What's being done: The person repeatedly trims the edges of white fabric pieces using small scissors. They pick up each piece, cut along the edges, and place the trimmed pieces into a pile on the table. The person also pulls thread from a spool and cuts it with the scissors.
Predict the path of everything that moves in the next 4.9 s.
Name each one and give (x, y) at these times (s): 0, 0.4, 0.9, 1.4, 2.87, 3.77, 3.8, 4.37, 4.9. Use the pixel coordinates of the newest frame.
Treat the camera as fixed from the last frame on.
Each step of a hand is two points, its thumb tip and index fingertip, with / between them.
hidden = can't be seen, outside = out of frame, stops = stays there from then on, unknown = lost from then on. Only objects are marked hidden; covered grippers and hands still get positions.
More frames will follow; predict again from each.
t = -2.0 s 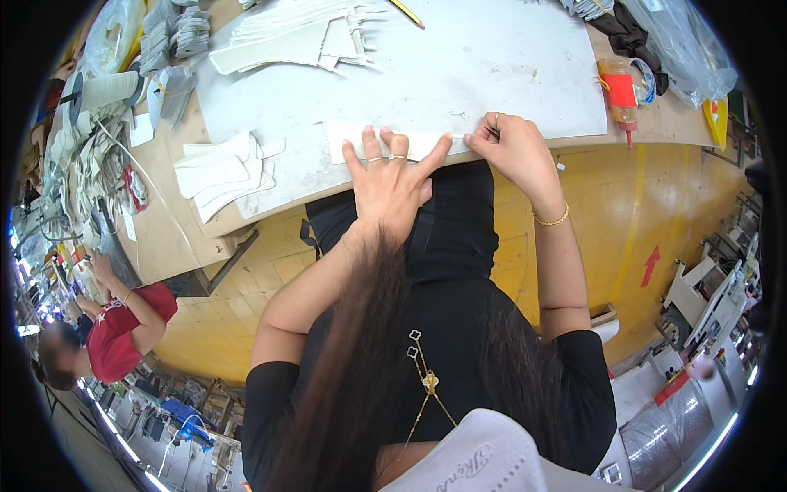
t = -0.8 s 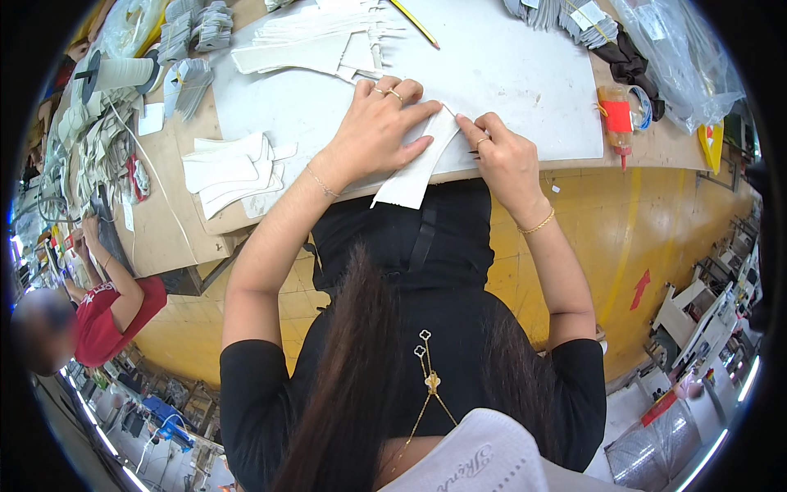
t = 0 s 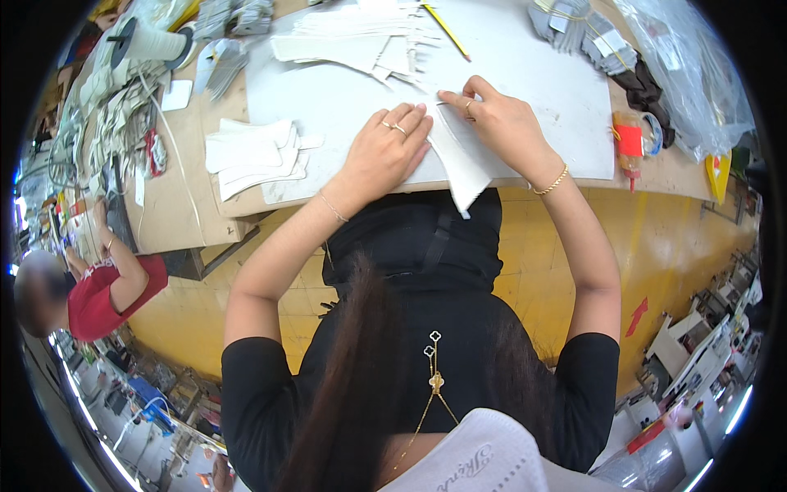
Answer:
white fabric piece: (453, 154) (455, 147) (452, 149) (448, 149) (424, 148) (408, 177) (407, 177) (329, 48) (334, 47)
small black thread scissors: hidden (472, 118) hidden hidden hidden (476, 193) (474, 192) (517, 147) (522, 139)
left hand: (421, 143)/(430, 119) (422, 150)/(424, 125) (422, 150)/(424, 125) (422, 149)/(425, 124) (404, 163)/(423, 140) (403, 168)/(400, 166) (404, 169)/(400, 168) (347, 43)/(337, 18) (231, 159)/(211, 160)
right hand: (468, 113)/(450, 97) (458, 118)/(467, 113) (457, 123)/(453, 112) (469, 151)/(454, 127) (479, 174)/(461, 154) (470, 202)/(473, 169) (467, 202)/(470, 168) (498, 146)/(508, 118) (499, 137)/(508, 110)

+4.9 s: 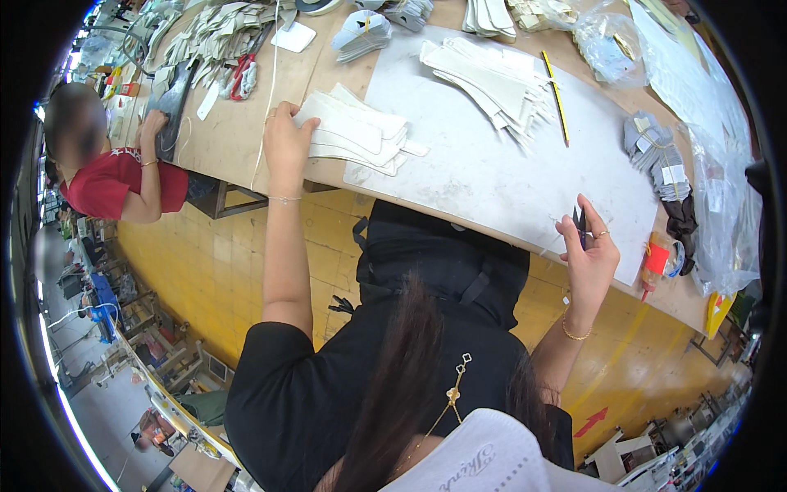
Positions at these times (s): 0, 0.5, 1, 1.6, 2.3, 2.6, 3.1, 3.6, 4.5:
white fabric piece: (344, 127) (480, 195) (502, 212) (487, 198) (472, 196) (472, 197) (479, 195) (482, 200) (465, 195)
small black thread scissors: (580, 226) (588, 244) (597, 195) (560, 212) (477, 191) (476, 191) (497, 211) (516, 232) (523, 244)
left hand: (318, 122)/(298, 113) (465, 178)/(463, 151) (523, 207)/(522, 214) (463, 208)/(471, 189) (464, 201)/(467, 180) (463, 200)/(467, 180) (462, 198)/(474, 172) (454, 203)/(487, 189) (463, 223)/(488, 201)
right hand: (564, 217)/(578, 198) (572, 232)/(579, 204) (551, 180)/(562, 156) (529, 201)/(531, 192) (488, 186)/(485, 173) (486, 187)/(485, 176) (521, 232)/(514, 210) (522, 229)/(516, 207) (514, 251)/(514, 229)

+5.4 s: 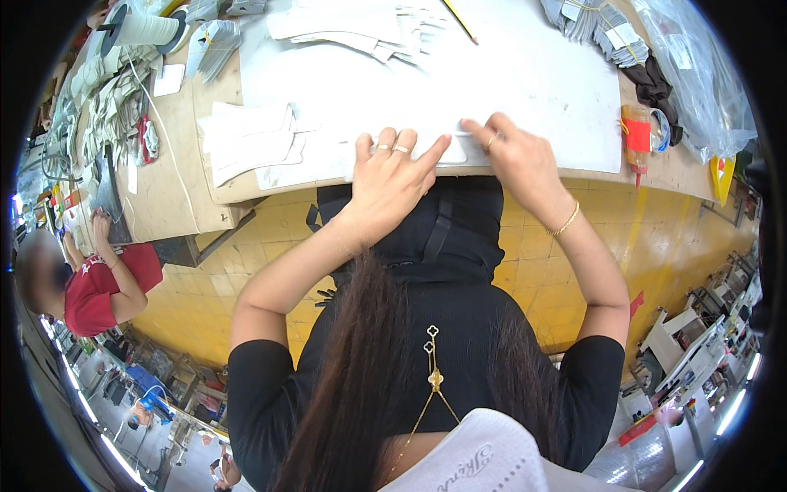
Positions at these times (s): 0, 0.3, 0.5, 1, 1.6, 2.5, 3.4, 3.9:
white fabric piece: (408, 150) (437, 143) (438, 146) (439, 146) (456, 143) (445, 138) stops
small black thread scissors: (492, 138) (497, 129) (490, 144) (490, 155) (422, 98) (451, 119) (467, 124) (452, 140)
left hand: (420, 169)/(447, 137) (429, 141)/(454, 117) (428, 142)/(452, 118) (432, 142)/(448, 120) (415, 133)/(407, 115) stops
right hand: (485, 146)/(470, 125) (481, 133)/(482, 124) (491, 139)/(483, 126) (498, 150)/(483, 127) (435, 91)/(420, 84) (447, 119)/(447, 108) (448, 122)/(448, 111) (457, 135)/(445, 117)

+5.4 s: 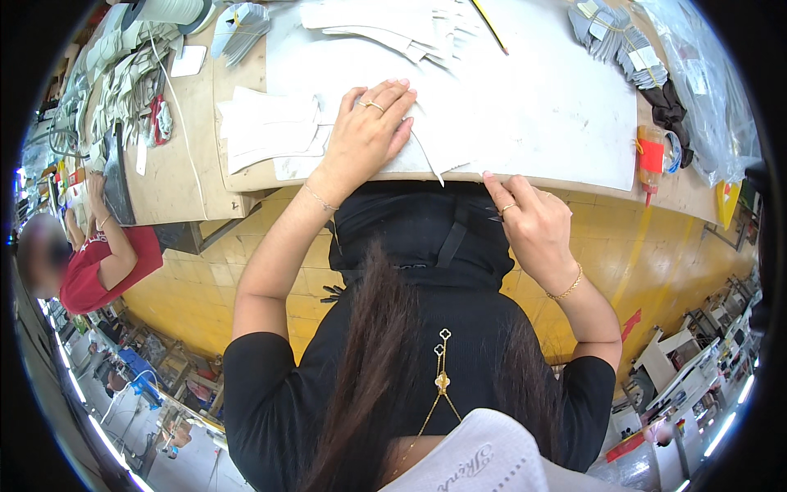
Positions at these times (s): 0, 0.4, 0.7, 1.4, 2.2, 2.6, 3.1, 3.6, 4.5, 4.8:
small black thread scissors: hidden hidden (501, 177) (466, 144) (468, 141) (473, 95) hidden hidden hidden hidden
left hand: (408, 121)/(414, 92) (408, 130)/(421, 105) (410, 135)/(422, 108) (422, 135)/(422, 112) (421, 135)/(411, 108) (423, 135)/(410, 109) (423, 132)/(409, 88) (422, 134)/(411, 95) (421, 136)/(424, 112) (419, 135)/(430, 116)
right hand: (508, 196)/(488, 172) (516, 189)/(494, 163) (490, 182)/(490, 159) (459, 148)/(468, 139) (459, 146)/(471, 139) (465, 96)/(479, 90) (480, 163)/(457, 134) (478, 163)/(456, 137) (482, 159)/(454, 135) (481, 157)/(455, 132)

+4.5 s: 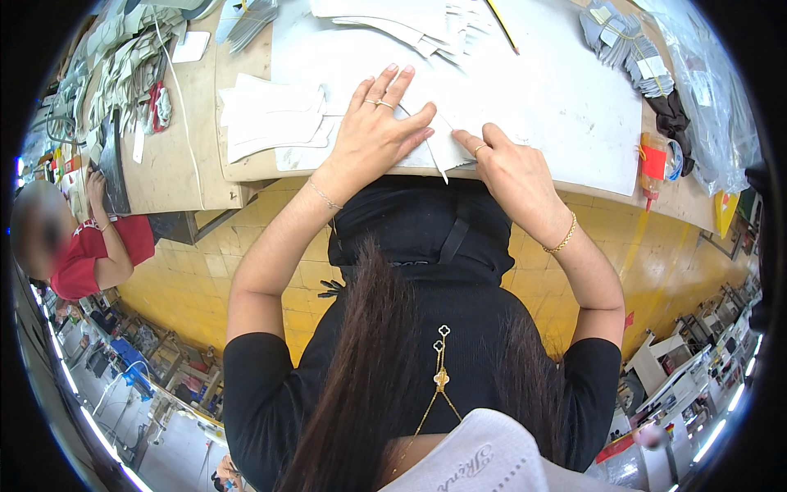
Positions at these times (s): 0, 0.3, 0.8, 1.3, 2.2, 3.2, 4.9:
white fabric piece: (433, 128) (431, 127) (454, 133) (437, 110) (427, 119) (422, 122) (380, 18)
thin white thread tape: (186, 121) (186, 121) (186, 121) (186, 121) (186, 121) (186, 121) (439, 169)
left hand: (427, 131)/(430, 107) (424, 130)/(437, 112) (445, 137)/(458, 117) (447, 133)/(449, 116) (428, 141)/(436, 119) (442, 147)/(450, 124) (387, 125)/(393, 139)
right hand: (487, 157)/(460, 132) (486, 155)/(462, 129) (500, 155)/(471, 128) (490, 139)/(465, 115) (499, 168)/(485, 150) (513, 157)/(513, 138) (548, 201)/(536, 209)

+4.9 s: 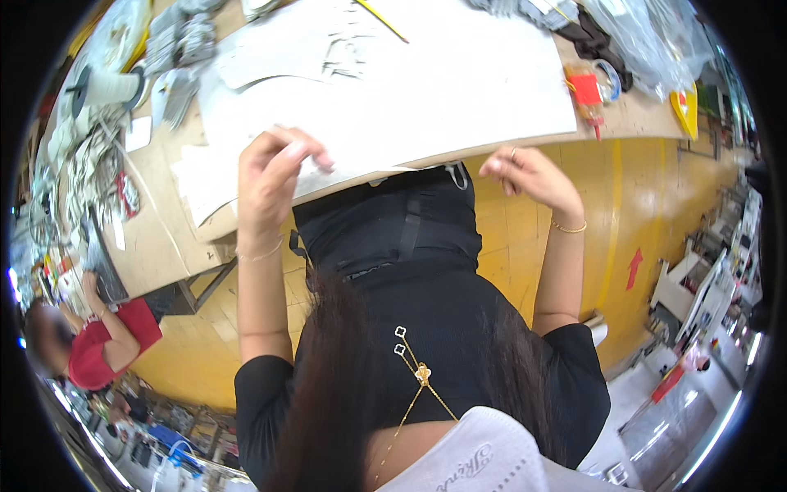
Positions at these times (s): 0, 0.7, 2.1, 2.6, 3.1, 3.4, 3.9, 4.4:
white fabric piece: (211, 182) (211, 182) (226, 166) (230, 168) (368, 150) (353, 144) (348, 157) (345, 158)
small black thread scissors: hidden (519, 169) (634, 162) (670, 198) (689, 227) (512, 113) (364, 115) (345, 114)
thin white thread tape: (387, 170) (365, 175) (520, 207) (351, 374) (436, 306) (506, 163) (427, 154) (347, 132)
left hand: (296, 146)/(306, 155) (211, 197)/(223, 192) (212, 173)/(188, 179) (213, 168)/(197, 168) (337, 138)/(330, 120) (335, 153)/(326, 133) (343, 163)/(330, 145) (344, 164)/(330, 145)
right hand: (488, 161)/(483, 173) (506, 167)/(509, 168) (688, 168)/(681, 155) (721, 251)/(720, 238) (731, 272)/(736, 272) (499, 116)/(489, 113) (335, 131)/(350, 139) (325, 129)/(342, 140)

